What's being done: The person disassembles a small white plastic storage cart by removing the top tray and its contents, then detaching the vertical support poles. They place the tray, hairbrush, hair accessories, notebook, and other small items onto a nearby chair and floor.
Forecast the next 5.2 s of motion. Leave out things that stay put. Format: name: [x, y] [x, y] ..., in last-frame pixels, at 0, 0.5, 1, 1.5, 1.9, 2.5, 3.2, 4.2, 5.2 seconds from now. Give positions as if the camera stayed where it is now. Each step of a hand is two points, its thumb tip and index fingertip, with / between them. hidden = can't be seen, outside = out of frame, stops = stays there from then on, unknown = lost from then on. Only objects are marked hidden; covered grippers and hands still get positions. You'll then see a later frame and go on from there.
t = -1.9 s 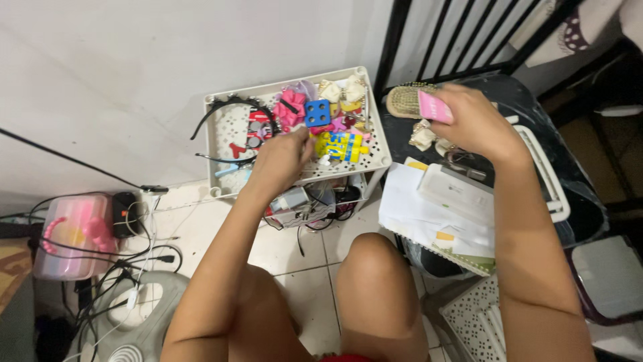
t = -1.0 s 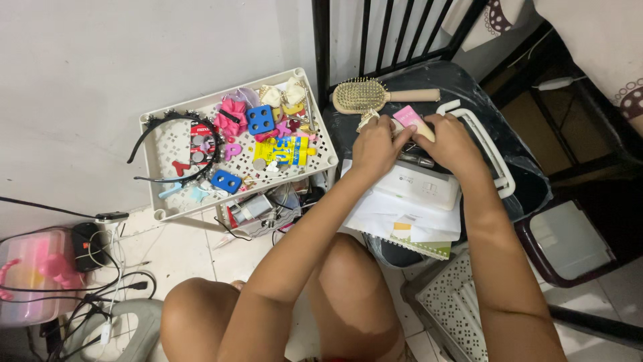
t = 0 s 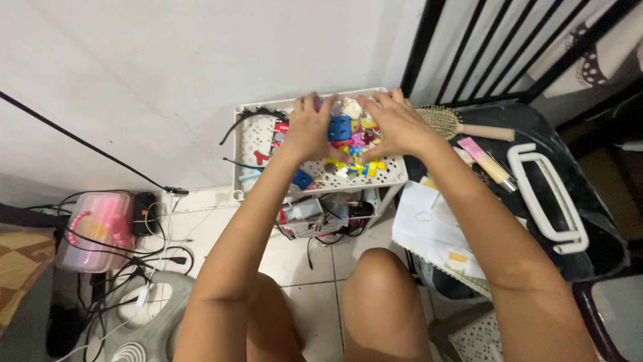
bunch of colorful toys and hair bows: [348, 136] [351, 139] [356, 130] [363, 122] [467, 119] [478, 172] [464, 173] stops
small light pink clip: hidden hidden hidden [373, 165] [373, 165] [373, 165] hidden hidden [469, 125]
left hand: [347, 164]/[333, 92] [347, 176]/[342, 117] [351, 150]/[348, 119] [353, 140]/[355, 105] [442, 135]/[450, 97] [461, 184]/[479, 134] [399, 144]/[400, 121] [341, 128]/[343, 133] [408, 135]/[400, 129]
right hand: [364, 161]/[357, 96] [362, 170]/[356, 117] [361, 148]/[363, 116] [360, 140]/[367, 107] [455, 137]/[466, 107] [476, 189]/[492, 157] [425, 159]/[424, 127] [374, 126]/[370, 133] [456, 131]/[460, 127]

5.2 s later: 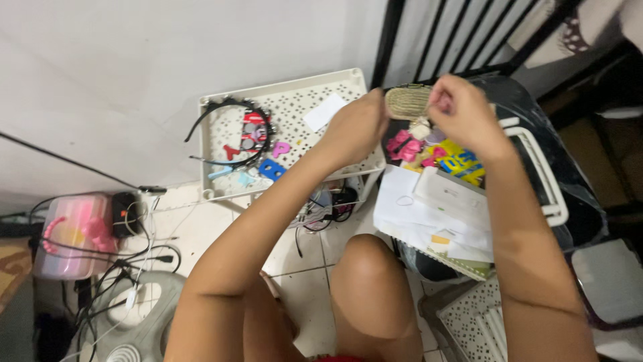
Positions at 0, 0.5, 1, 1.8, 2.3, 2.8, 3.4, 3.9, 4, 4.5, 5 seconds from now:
black studded headband: [231, 132] [231, 132] [231, 132] [230, 130] [259, 84] [429, 105] [422, 113] stops
white paper slip: [325, 112] [325, 112] [325, 112] [317, 118] [452, 89] [474, 125] stops
pink plastic letter P: [280, 149] [280, 149] [280, 149] [280, 149] [280, 149] [280, 149] [280, 149] [280, 149] [280, 149] [297, 141] [322, 155]
small light pink clip: [443, 102] [454, 114] hidden hidden hidden hidden hidden hidden hidden hidden hidden
left hand: [383, 116]/[374, 111] [436, 126]/[438, 118] [328, 114]/[308, 125] [274, 151]/[254, 141] [301, 125]/[283, 105] [455, 138]/[447, 120] [427, 153]/[418, 125] [274, 160]/[254, 134] [276, 169]/[259, 138] [281, 177]/[269, 163] [296, 181]/[295, 163]
right hand: [431, 109]/[436, 105] [449, 118]/[448, 110] [382, 114]/[383, 104] [323, 120]/[324, 113] [446, 88]/[454, 86] [470, 121]/[479, 106] [481, 113]/[479, 108] [303, 164]/[294, 145] [295, 167]/[285, 145] [295, 146]/[293, 137] [319, 176]/[303, 155]

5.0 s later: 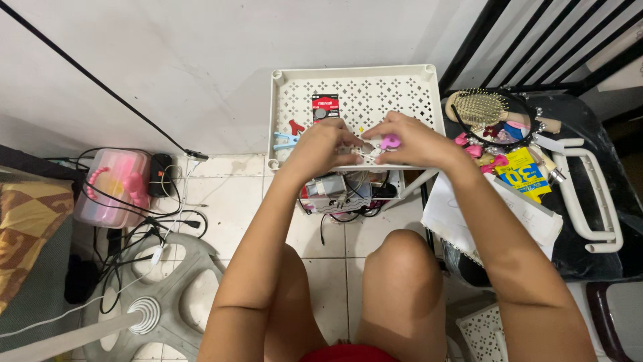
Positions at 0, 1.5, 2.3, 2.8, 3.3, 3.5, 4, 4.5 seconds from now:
pink plastic letter P: [390, 143] hidden hidden hidden hidden hidden hidden [557, 217]
thin white stick: hidden [399, 135] [497, 98] [567, 162] hidden hidden hidden hidden
left hand: [358, 164]/[360, 147] [374, 154]/[362, 141] [377, 136]/[364, 138] [404, 133]/[392, 133] [534, 188]/[537, 183] [532, 194]/[544, 187] [523, 184]/[532, 171] [427, 211]/[424, 208]
right hand: [379, 164]/[366, 140] [392, 160]/[390, 147] [482, 111]/[475, 114] [556, 167]/[550, 167] [541, 206]/[548, 204] [544, 211]/[553, 205] [558, 186]/[565, 169] [465, 199]/[464, 191]

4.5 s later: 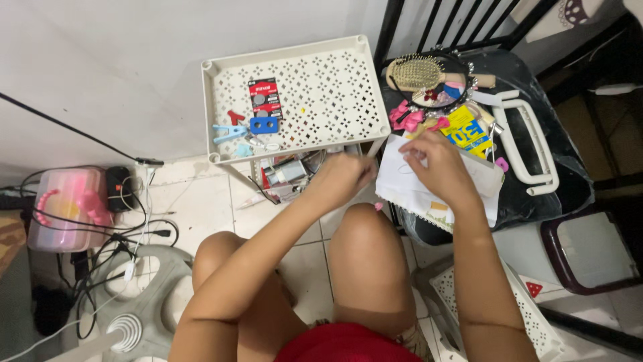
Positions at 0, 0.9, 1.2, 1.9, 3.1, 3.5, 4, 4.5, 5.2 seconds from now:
blue two-hole block: [264, 125] [264, 125] [264, 125] [264, 125] [264, 125] [264, 125] [263, 127] [284, 82] [287, 90]
red coin battery pack: [265, 99] [265, 99] [265, 99] [265, 99] [265, 99] [265, 99] [265, 99] [271, 106] [278, 107]
left hand: [371, 175]/[369, 173] [313, 197]/[317, 187] [311, 192]/[314, 180] [314, 187]/[320, 175] [420, 205]/[426, 184] [368, 157]/[361, 147] [237, 144]/[238, 121] [249, 133]/[237, 124] [253, 131]/[247, 118]
right hand: [404, 157]/[402, 150] [351, 187]/[353, 182] [372, 162]/[370, 158] [374, 157]/[371, 158] [466, 137]/[472, 133] [447, 127]/[457, 123] [267, 136]/[252, 116] [280, 95]/[271, 75] [281, 125]/[288, 92]

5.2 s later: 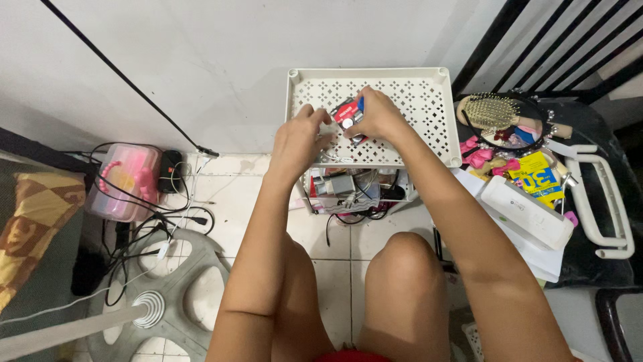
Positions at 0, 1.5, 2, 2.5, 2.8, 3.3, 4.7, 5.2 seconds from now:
blue two-hole block: [361, 105] [388, 124] [569, 129] [574, 205] [566, 207] [585, 212] [579, 200] [579, 200]
red coin battery pack: [349, 119] [384, 150] [524, 146] [537, 212] [536, 215] [550, 218] [579, 222] [579, 222]
small pale blue plastic piece: [316, 155] [316, 155] [316, 155] [316, 155] [316, 155] [316, 155] hidden [362, 140]
left hand: [328, 138]/[325, 125] [337, 159]/[331, 150] [378, 143]/[374, 136] [536, 199]/[545, 182] [536, 201]/[549, 188] [546, 205]/[574, 192] [314, 159]/[306, 145] [366, 145]/[363, 135]
right hand: [348, 136]/[360, 107] [374, 128]/[377, 123] [543, 116]/[549, 117] [567, 198]/[571, 200] [557, 197]/[569, 199] [574, 202]/[583, 193] [374, 174]/[372, 163] [393, 169]/[396, 146]

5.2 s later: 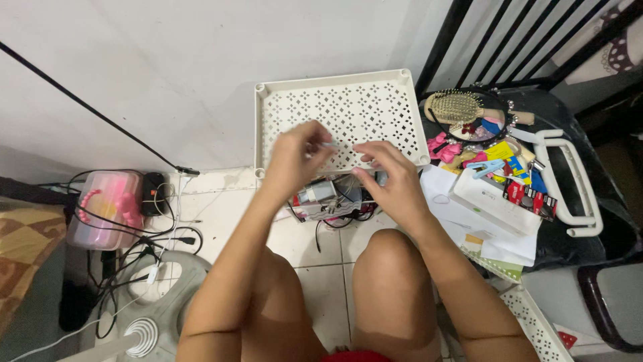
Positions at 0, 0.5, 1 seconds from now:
small pale blue plastic piece: [325, 147] [486, 155] [471, 165]
left hand: [330, 151]/[326, 142] [391, 182]/[397, 164] [405, 207]/[409, 202]
right hand: [357, 172]/[356, 150] [483, 158]/[497, 141] [474, 157]/[480, 155]

